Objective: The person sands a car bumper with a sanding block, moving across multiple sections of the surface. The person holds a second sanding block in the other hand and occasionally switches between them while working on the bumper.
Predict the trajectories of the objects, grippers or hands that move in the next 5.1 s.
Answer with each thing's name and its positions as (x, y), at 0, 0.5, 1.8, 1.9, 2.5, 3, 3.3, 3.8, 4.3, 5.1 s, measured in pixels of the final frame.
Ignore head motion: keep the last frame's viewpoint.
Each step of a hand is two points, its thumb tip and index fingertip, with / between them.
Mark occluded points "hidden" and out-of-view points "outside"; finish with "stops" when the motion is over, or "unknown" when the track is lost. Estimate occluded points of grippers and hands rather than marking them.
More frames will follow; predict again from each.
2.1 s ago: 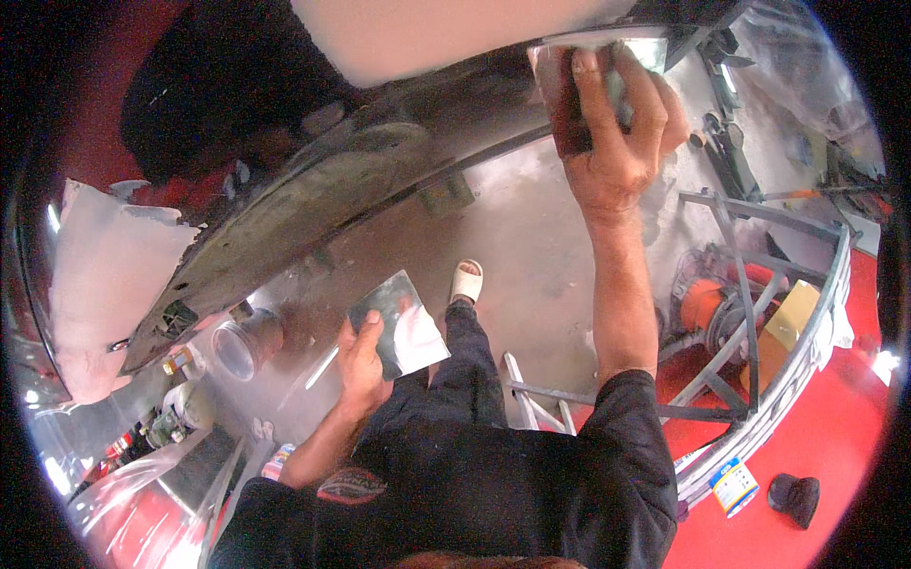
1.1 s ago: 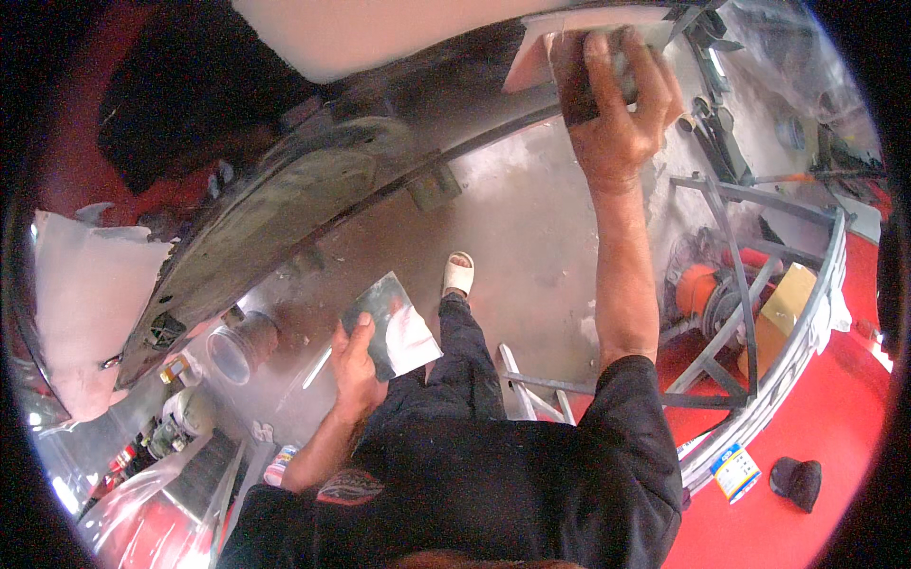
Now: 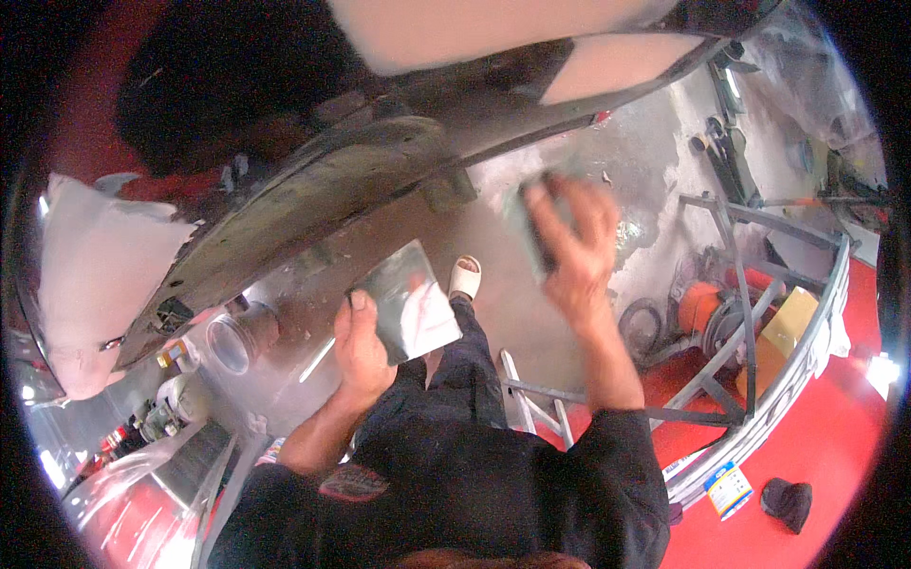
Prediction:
flat metal filler spreader: (404, 302) (410, 292) (409, 333) (453, 305) (357, 412) (297, 492) (271, 513) (259, 532) (237, 513) (300, 498)
flat metal filler spreader: (548, 225) (454, 371) (593, 134) (584, 213) (447, 415) (329, 457) (289, 476) (259, 530) (251, 494) (242, 482)
left hand: (357, 298)/(383, 285) (378, 275)/(391, 261) (368, 308)/(399, 298) (411, 298)/(444, 281) (340, 420)/(335, 397) (282, 493)/(279, 482) (266, 516)/(259, 507) (256, 536)/(247, 527) (237, 522)/(237, 516) (301, 510)/(297, 502)
right hand: (527, 232)/(524, 198) (458, 397)/(425, 383) (577, 141)/(586, 113) (568, 220)/(574, 190) (472, 421)/(427, 422) (344, 453)/(312, 460) (295, 481)/(281, 470) (263, 526)/(256, 533) (256, 488)/(250, 501) (238, 484)/(237, 476)

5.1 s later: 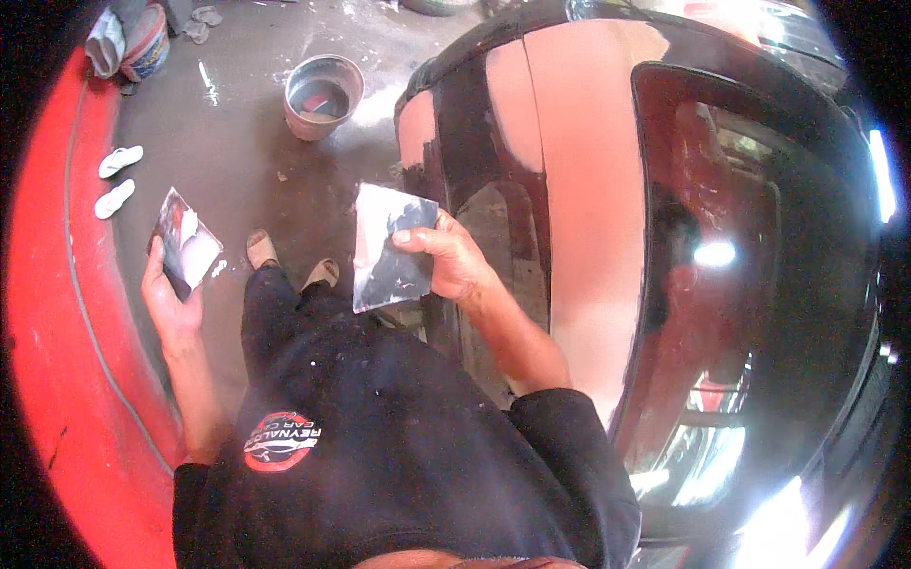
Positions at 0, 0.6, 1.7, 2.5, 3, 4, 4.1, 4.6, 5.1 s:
flat metal filler spreader: (186, 245) (174, 233) (199, 254) (196, 251) (198, 251) (198, 252) (196, 251) (191, 248) (214, 163)
flat metal filler spreader: (393, 248) (605, 128) (552, 100) (542, 156) (553, 105) (538, 35) (540, 35) (528, 7) outside
left hand: (155, 239)/(166, 220) (146, 231)/(155, 213) (168, 254)/(178, 240) (169, 252)/(179, 242) (168, 251)/(179, 241) (168, 252)/(179, 239) (166, 250)/(176, 240) (162, 250)/(175, 234) (170, 164)/(192, 148)
right hand: (399, 240)/(388, 216) (625, 137)/(595, 103) (568, 121)/(536, 122) (560, 188)/(528, 184) (566, 131)/(536, 128) (565, 55)/(520, 52) (567, 55)/(526, 52) (557, 24)/(512, 24) outside

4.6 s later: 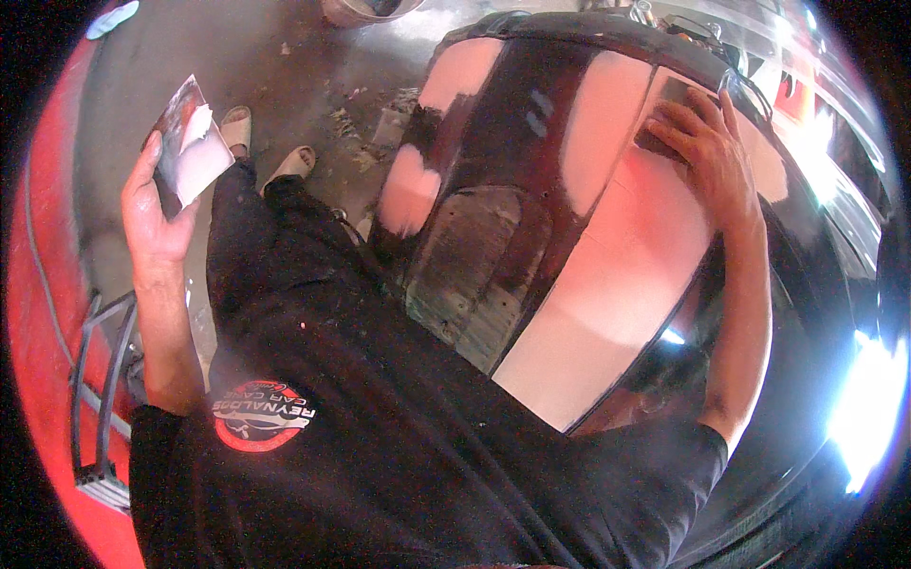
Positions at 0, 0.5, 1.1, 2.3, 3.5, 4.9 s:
flat metal filler spreader: (189, 145) (268, 63) (514, 32) (466, 78) (315, 84) (291, 76)
flat metal filler spreader: (675, 121) (715, 112) (578, 136) (538, 216) (685, 149) (689, 115)
left hand: (153, 141)/(173, 120) (208, 40)/(246, 26) outside (445, 11)/(489, 26) (273, 51)/(304, 39) (248, 47)/(278, 37)
right hand: (682, 153)/(651, 121) (724, 141)/(693, 105) (575, 215)/(536, 130) (511, 289)/(482, 227) (696, 171)/(670, 142) (705, 135)/(671, 108)

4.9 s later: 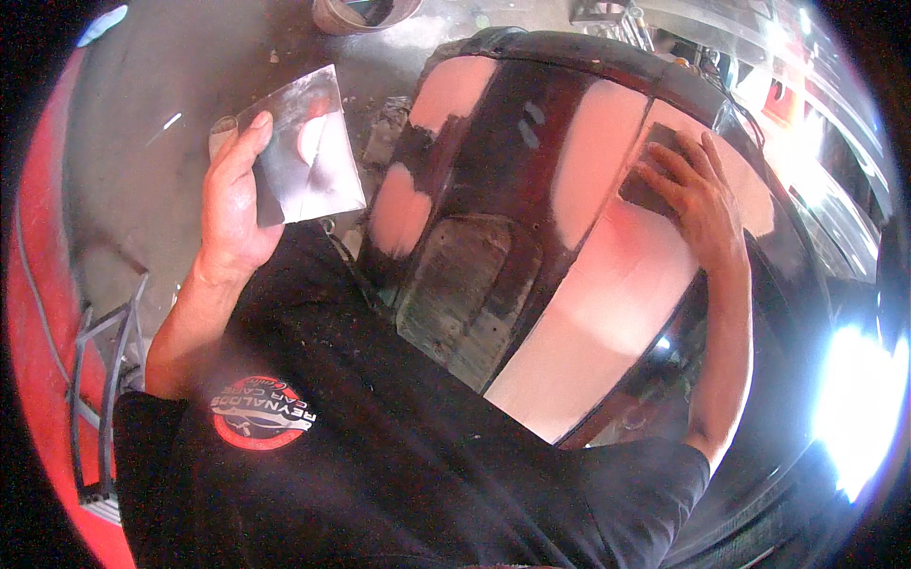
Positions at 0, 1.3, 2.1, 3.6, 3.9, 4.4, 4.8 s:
flat metal filler spreader: (302, 148) (292, 143) (458, 212) (519, 212) (408, 105) (289, 149) (269, 144)
flat metal filler spreader: (659, 171) (680, 151) (603, 214) (556, 254) (663, 233) (705, 162) (697, 148)
left hand: (259, 119)/(286, 106) (249, 114)/(280, 101) (399, 139)/(468, 132) (520, 184)/(538, 155) (379, 68)/(388, 52) (266, 128)/(271, 121) (247, 126)/(253, 118)
right hand: (673, 190)/(643, 163) (691, 176)/(666, 142) (570, 272)/(564, 217) (542, 309)/(536, 234) (650, 262)/(657, 209) (693, 170)/(684, 130) (678, 144)/(677, 115)

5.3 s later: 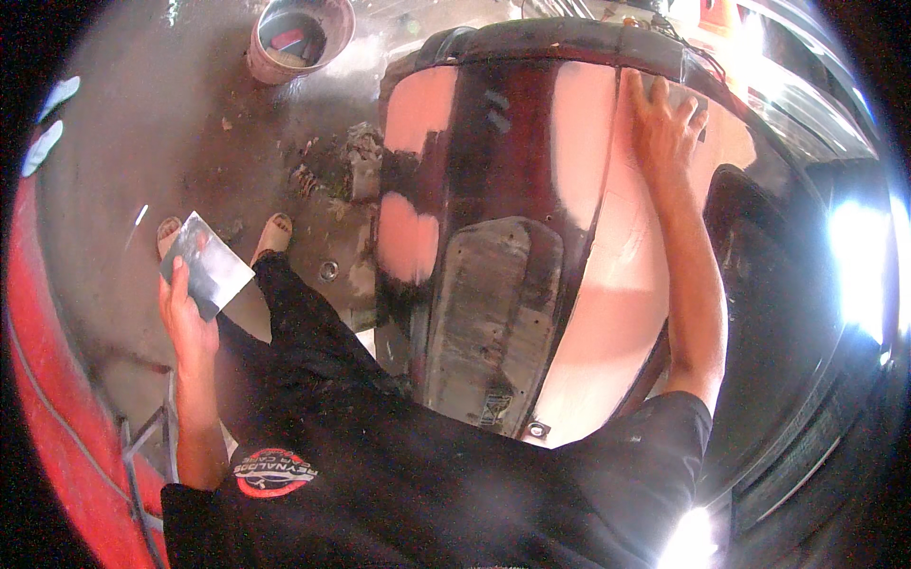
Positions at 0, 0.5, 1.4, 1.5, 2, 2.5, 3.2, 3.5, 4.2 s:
flat metal filler spreader: (206, 265) (207, 263) (211, 265) (213, 269) (218, 263) (235, 252) (432, 300) (484, 273) (259, 217)
flat metal filler spreader: (668, 107) (663, 110) (646, 207) (645, 220) (629, 277) (608, 328) (511, 332) (546, 318) (709, 130)
left hand: (175, 260)/(183, 245) (178, 257)/(184, 242) (181, 256)/(188, 247) (181, 261)/(188, 250) (190, 253)/(193, 241) (208, 237)/(213, 228) (411, 263)/(438, 245) (460, 237)/(466, 210) (230, 207)/(238, 192)
right hand: (652, 108)/(635, 69) (643, 106)/(629, 76) (628, 212)/(617, 176) (625, 227)/(617, 192) (608, 286)/(601, 255) (585, 339)/(581, 308) (503, 379)/(477, 360) (551, 364)/(518, 331) (690, 133)/(678, 91)

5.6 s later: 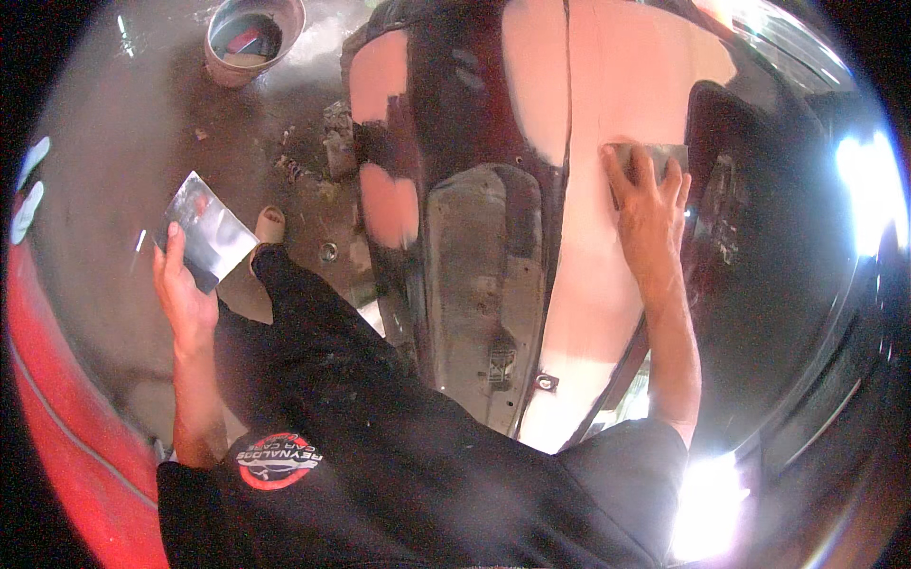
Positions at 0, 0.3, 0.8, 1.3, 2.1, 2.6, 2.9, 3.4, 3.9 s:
flat metal filler spreader: (205, 232) (220, 221) (198, 243) (191, 259) (198, 253) (219, 233) (300, 240) (374, 250) (258, 203)
flat metal filler spreader: (648, 175) (634, 244) (647, 110) (615, 26) (616, 165) (600, 270) (562, 288) (501, 245) (707, 84)
left hand: (173, 227)/(180, 214) (186, 213)/(196, 199) (166, 238)/(172, 221) (160, 259)/(167, 243) (168, 250)/(173, 238) (183, 226)/(192, 211) (262, 223)/(274, 209) (349, 228)/(367, 196) (214, 188)/(228, 166)
right hand: (631, 189)/(612, 151) (618, 260)/(602, 220) (628, 129)/(600, 80) (591, 26)/outside (595, 172)/(582, 136) (583, 285)/(568, 247) (545, 318)/(520, 273) (505, 301)/(460, 253) (691, 94)/(667, 39)

